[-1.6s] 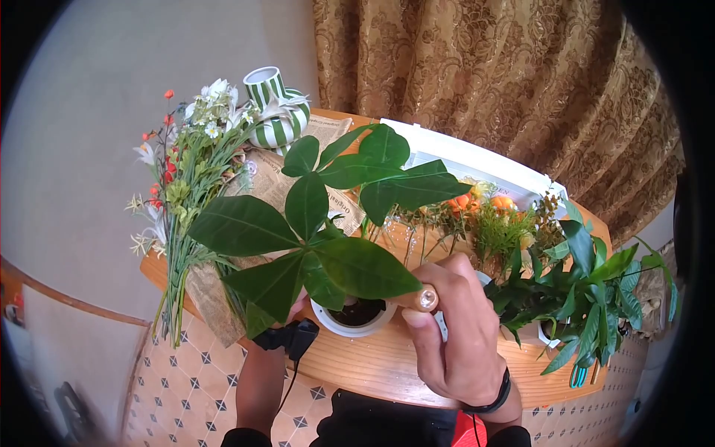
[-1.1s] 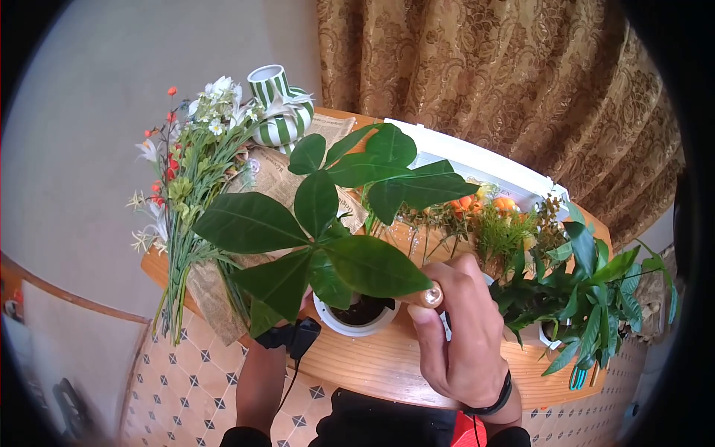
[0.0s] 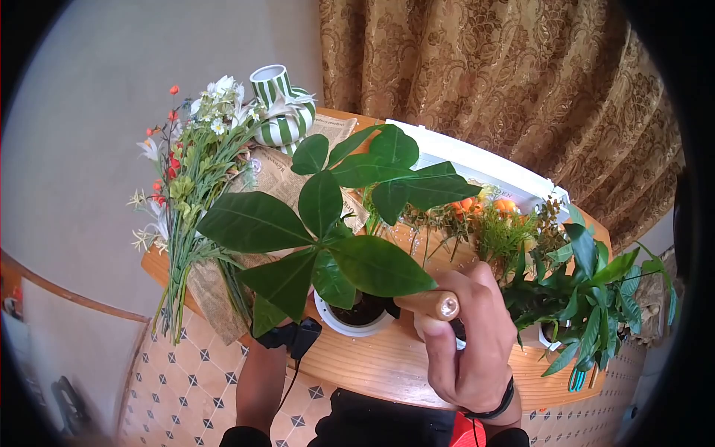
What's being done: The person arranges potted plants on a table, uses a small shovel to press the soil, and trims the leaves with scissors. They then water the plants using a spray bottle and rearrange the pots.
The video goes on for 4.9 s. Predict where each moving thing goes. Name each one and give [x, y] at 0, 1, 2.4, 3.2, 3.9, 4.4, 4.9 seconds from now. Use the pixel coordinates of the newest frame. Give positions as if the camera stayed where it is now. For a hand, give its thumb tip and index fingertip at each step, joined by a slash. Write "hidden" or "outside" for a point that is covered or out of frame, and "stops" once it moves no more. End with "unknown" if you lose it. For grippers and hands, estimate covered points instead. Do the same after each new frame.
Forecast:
small wooden-handled shovel: [416, 303] [412, 302] [402, 307] [410, 312] [404, 303] [396, 308] [430, 311]
right hand: [412, 318]/[426, 278] [410, 319]/[430, 280] [397, 321]/[425, 288] [395, 323]/[434, 297] [400, 322]/[418, 286] [398, 327]/[415, 288] [422, 320]/[455, 284]

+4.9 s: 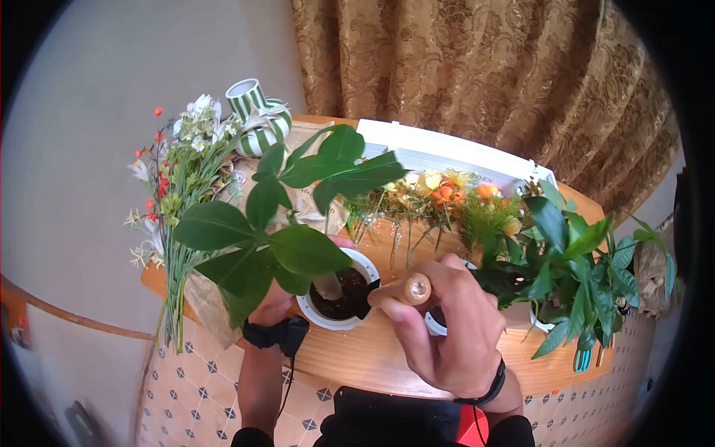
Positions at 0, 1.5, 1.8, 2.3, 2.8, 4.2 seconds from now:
small wooden-handled shovel: [385, 295] [386, 319] [377, 318] [370, 318] [367, 315] [372, 312]
right hand: [381, 305]/[407, 267] [387, 339]/[403, 312] [382, 333]/[394, 310] [377, 330]/[387, 308] [379, 327]/[385, 305] [379, 325]/[384, 302]

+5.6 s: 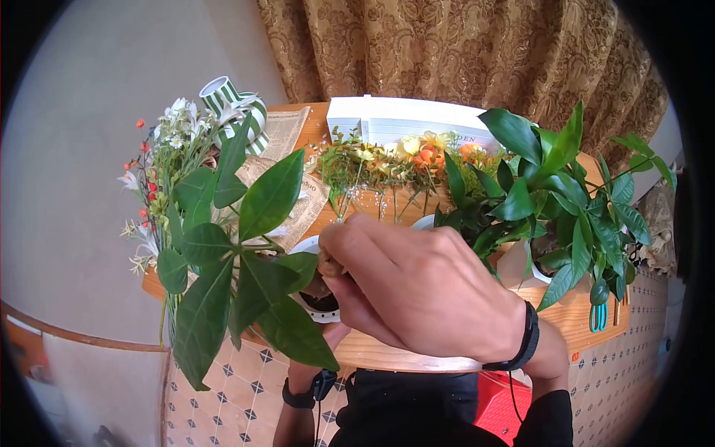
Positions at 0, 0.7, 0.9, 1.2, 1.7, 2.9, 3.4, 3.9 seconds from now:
money tree in a round white pot: [281, 270] [282, 271] [282, 270] [284, 270] [286, 269] [291, 272] [312, 274] [309, 275]
small wooden-handled shovel: [328, 266] [330, 268] [334, 259] [332, 271] [331, 264] [337, 256] [345, 233] [344, 232]
left hand: [360, 314]/[310, 271] [354, 316]/[316, 283] [354, 315]/[317, 283] [350, 315]/[319, 286] [354, 315]/[321, 279] [367, 318]/[331, 274] [356, 321]/[296, 279] [357, 320]/[312, 282]
right hand: [344, 285]/[338, 250] [346, 288]/[341, 255] [350, 280]/[345, 246] [346, 290]/[343, 255] [347, 282]/[344, 248] [347, 284]/[344, 246] [362, 282]/[347, 246] [377, 277]/[354, 240]

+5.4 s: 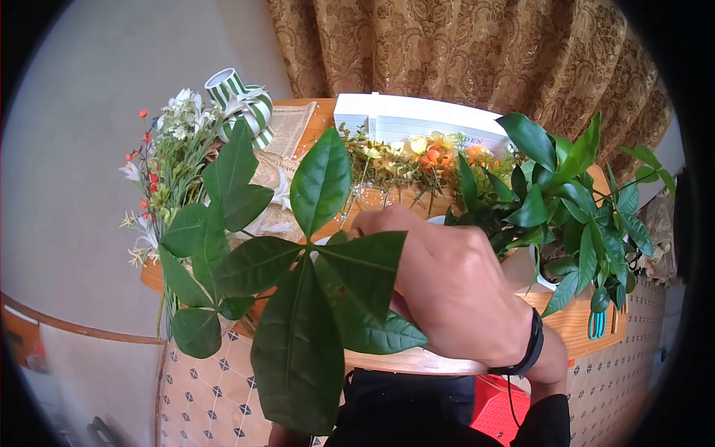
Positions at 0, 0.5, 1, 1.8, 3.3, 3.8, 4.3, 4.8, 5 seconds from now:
small wooden-handled shovel: [354, 235] hidden hidden hidden [370, 231] [369, 232] [376, 229] [378, 228] [368, 232]
right hand: [384, 283]/[363, 244] [383, 281]/[364, 247] [383, 283]/[370, 247] [373, 281]/[368, 241] [382, 277]/[375, 243] [379, 274]/[380, 239] [382, 268]/[383, 229] [383, 265]/[384, 225] [382, 267]/[380, 230]

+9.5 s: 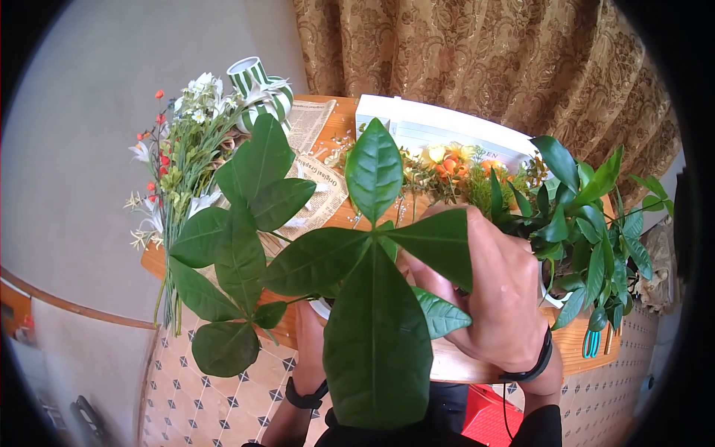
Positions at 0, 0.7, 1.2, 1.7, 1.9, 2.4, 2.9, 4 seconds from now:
money tree in a round white pot: [349, 266] [345, 267] [345, 265] [334, 263] [336, 259] [340, 258] [337, 258] [334, 262]
small wooden-handled shovel: hidden hidden hidden [489, 367] [480, 362] hidden hidden [461, 294]
left hand: [357, 313]/[330, 282] [360, 308]/[332, 280] [362, 310]/[332, 283] [369, 317]/[322, 283] stops
right hand: [412, 262]/[419, 240] [409, 270]/[417, 243] [419, 277]/[434, 234] [523, 413]/[530, 351] [429, 381]/[466, 331] [410, 322]/[440, 290] [414, 320]/[446, 286] [417, 309]/[451, 269]

